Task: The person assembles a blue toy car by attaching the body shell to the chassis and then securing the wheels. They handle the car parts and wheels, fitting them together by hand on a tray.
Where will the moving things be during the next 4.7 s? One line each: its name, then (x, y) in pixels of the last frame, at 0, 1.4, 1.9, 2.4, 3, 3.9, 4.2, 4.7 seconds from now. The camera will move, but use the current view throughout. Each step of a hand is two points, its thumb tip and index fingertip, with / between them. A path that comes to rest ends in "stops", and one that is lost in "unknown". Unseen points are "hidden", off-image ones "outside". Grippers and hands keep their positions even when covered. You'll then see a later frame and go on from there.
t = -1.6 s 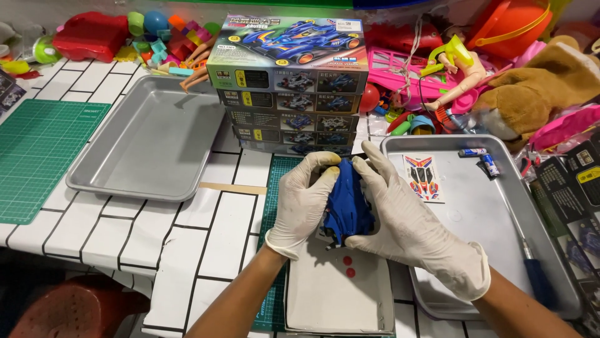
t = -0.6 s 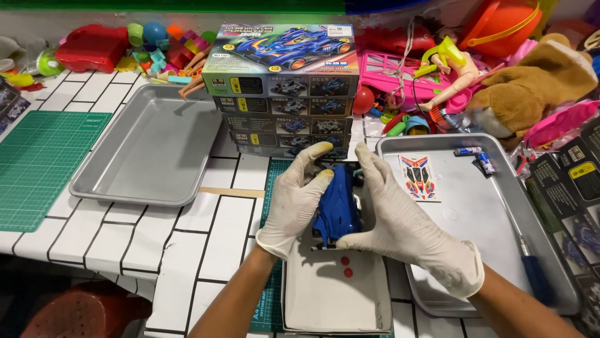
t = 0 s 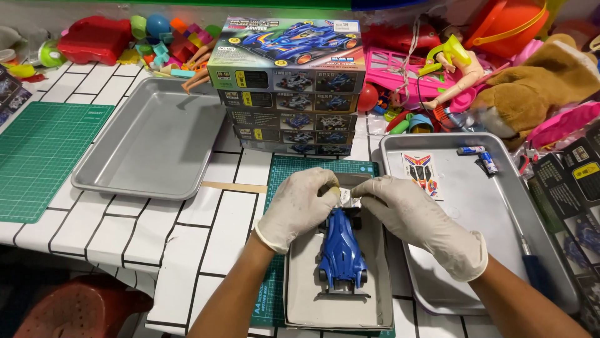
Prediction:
blue toy car: (341, 250) (331, 232) (314, 234) (318, 235) (322, 236) stops
small red roller wheel: hidden hidden (356, 227) hidden hidden (354, 195) stops
left hand: (335, 190)/(336, 190) (350, 197)/(342, 187) (328, 195)/(338, 189) (329, 194)/(339, 187) (336, 197)/(347, 190) stops
right hand: (363, 199)/(355, 193) (343, 204)/(347, 165) (370, 216)/(369, 204) (357, 223)/(365, 212) (356, 201)/(354, 194) (357, 200)/(352, 187) (358, 202)/(355, 190) (357, 203)/(356, 191)

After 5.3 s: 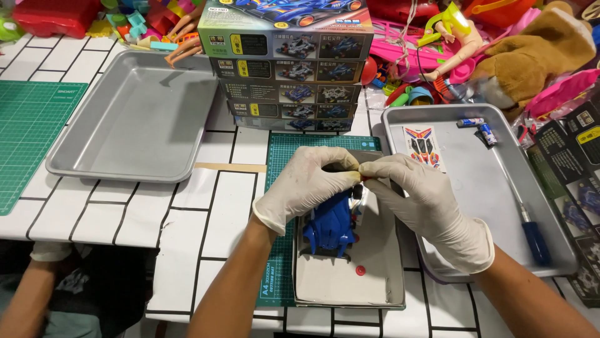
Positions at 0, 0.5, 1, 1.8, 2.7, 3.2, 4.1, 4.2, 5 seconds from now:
blue toy car: (333, 215) (336, 223) (342, 216) (357, 198) (316, 155) (325, 161) (327, 164) (326, 165) (349, 189)
small red roller wheel: (363, 177) hidden hidden (384, 160) (339, 108) (338, 108) (342, 114) (341, 117) (379, 146)
left hand: (359, 179)/(364, 173) (361, 179)/(367, 175) (364, 174)/(369, 169) (360, 182)/(359, 159) (329, 120)/(312, 106) (329, 128)/(316, 112) (327, 133)/(323, 119) (327, 135)/(326, 121) (363, 167)/(367, 139)
right hand: (365, 178)/(361, 169) (368, 181)/(368, 174) (368, 178)/(370, 172) (381, 165)/(387, 144) (354, 224)/(353, 218) (370, 213)/(368, 210) (349, 227)/(354, 228) (350, 233)/(356, 229) (381, 150)/(382, 142)

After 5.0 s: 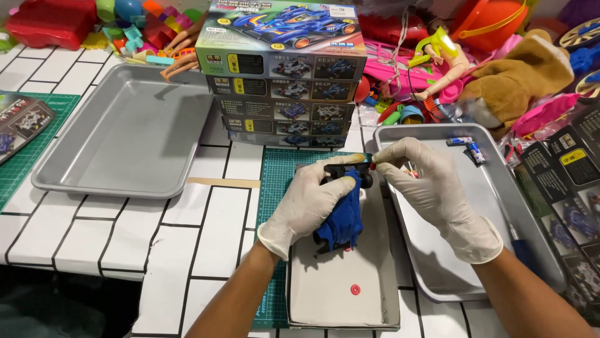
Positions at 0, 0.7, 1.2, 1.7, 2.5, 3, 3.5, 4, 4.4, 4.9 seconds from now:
blue toy car: (343, 207) (343, 206) (347, 207) (353, 207) (358, 208) (358, 207) (360, 205) (361, 203) (313, 166) (321, 178)
small red roller wheel: (372, 165) (372, 165) (373, 163) (377, 162) (384, 164) (383, 164) (384, 163) (388, 160) (309, 113) (332, 129)
small red roller wheel: hidden hidden hidden hidden hidden hidden hidden hidden (358, 227) (370, 201)
left hand: (357, 186)/(361, 158) (357, 185)/(364, 160) (361, 183)/(367, 156) (363, 184)/(369, 155) (371, 190)/(376, 160) (369, 189)/(374, 159) (371, 190)/(375, 159) (374, 200)/(377, 155) (314, 149)/(295, 130) (317, 151)/(301, 140)
right hand: (374, 167)/(375, 160) (377, 166)/(378, 162) (374, 166)/(378, 158) (383, 162)/(381, 161) (396, 159)/(391, 163) (391, 161)/(390, 159) (397, 161)/(394, 163) (397, 160)/(395, 160) (360, 219)/(360, 214) (360, 211)/(358, 211)

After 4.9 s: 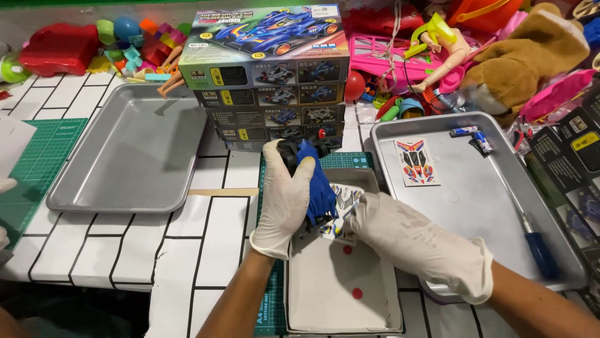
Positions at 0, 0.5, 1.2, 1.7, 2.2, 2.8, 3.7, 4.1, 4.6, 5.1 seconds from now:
blue toy car: (314, 183) (346, 227) (344, 239) (345, 239) (310, 185) (300, 173) (306, 181) (311, 179) (315, 184) (324, 193)
small red roller wheel: (322, 133) (389, 197) (394, 219) (394, 217) (323, 136) (303, 124) (314, 133) (320, 133) (327, 137) hidden
small red roller wheel: (366, 203) (376, 174) (357, 189) (359, 188) (276, 142) (259, 139) (272, 142) (279, 141) (288, 143) (319, 154)
left hand: (308, 157)/(292, 146) (360, 205)/(364, 192) (367, 216)/(377, 199) (364, 216)/(371, 203) (299, 150)/(302, 150) (288, 152)/(272, 129) (299, 158)/(287, 139) (303, 159)/(298, 140) (310, 162)/(304, 140) (341, 174)/(329, 132)
right hand: (358, 214)/(357, 213) (378, 179)/(373, 171) (360, 187)/(352, 187) (368, 186)/(352, 185) (381, 186)/(378, 183) (360, 270)/(359, 264) (379, 261)/(392, 299) (371, 252)/(375, 262) (350, 251)/(357, 259) (343, 169)/(338, 160)

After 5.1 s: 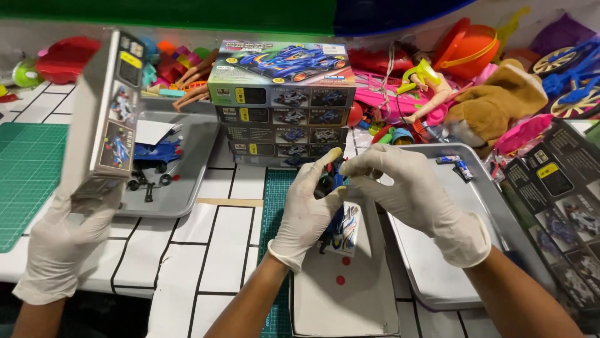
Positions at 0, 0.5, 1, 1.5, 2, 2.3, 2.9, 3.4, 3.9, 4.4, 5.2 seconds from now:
blue toy car: (332, 202) (341, 202) (348, 204) (349, 203) (349, 200) (350, 199) (349, 200) (350, 199) (351, 198) (350, 199) (346, 200)
small red roller wheel: (329, 167) (341, 167) (349, 167) (351, 169) (354, 171) (356, 172) (357, 173) (357, 174) (357, 174) (357, 176) (343, 168)
left hand: (349, 185)/(337, 149) (348, 191)/(344, 149) (350, 193)/(347, 151) (353, 195)/(348, 152) (355, 196)/(348, 151) (358, 197)/(351, 149) (357, 196)/(351, 149) (357, 198)/(351, 151) (358, 196)/(351, 157) (360, 193)/(354, 158) (348, 195)/(337, 151)
right hand: (349, 182)/(346, 172) (362, 171)/(355, 166) (358, 169)/(364, 150) (357, 171)/(359, 160) (359, 171)/(362, 162) (361, 171)/(365, 168) (362, 172)/(362, 171) (364, 170)/(360, 172) (365, 174)/(359, 165) (365, 172)/(359, 173) (363, 171)/(359, 170)

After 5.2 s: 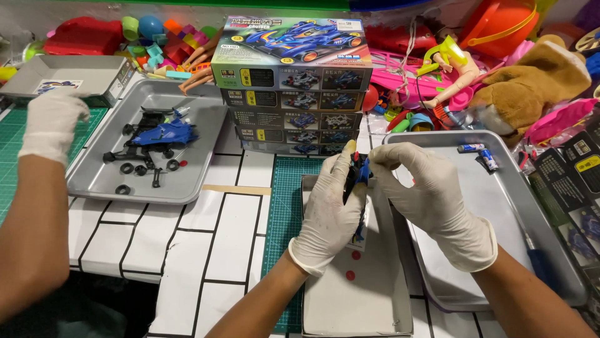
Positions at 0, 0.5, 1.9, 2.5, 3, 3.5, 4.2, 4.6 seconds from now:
blue toy car: (357, 191) (360, 190) (361, 192) (362, 190) (362, 193) (368, 198) (369, 206) (371, 205)
small red roller wheel: (355, 157) (361, 159) (366, 162) stops
left hand: (360, 185)/(350, 138) (363, 189)/(353, 139) (369, 192)/(360, 139) (371, 190)/(361, 142) (371, 193)/(361, 142) (371, 193)/(361, 142) (370, 191)/(360, 147) (371, 192)/(363, 149)
right hand: (377, 160)/(373, 159) (372, 161)/(374, 152) (374, 168)/(375, 162) (375, 162)/(376, 162) (372, 162)/(374, 161) (373, 160)/(375, 157) (390, 153)/(392, 152) (381, 159)/(384, 154)

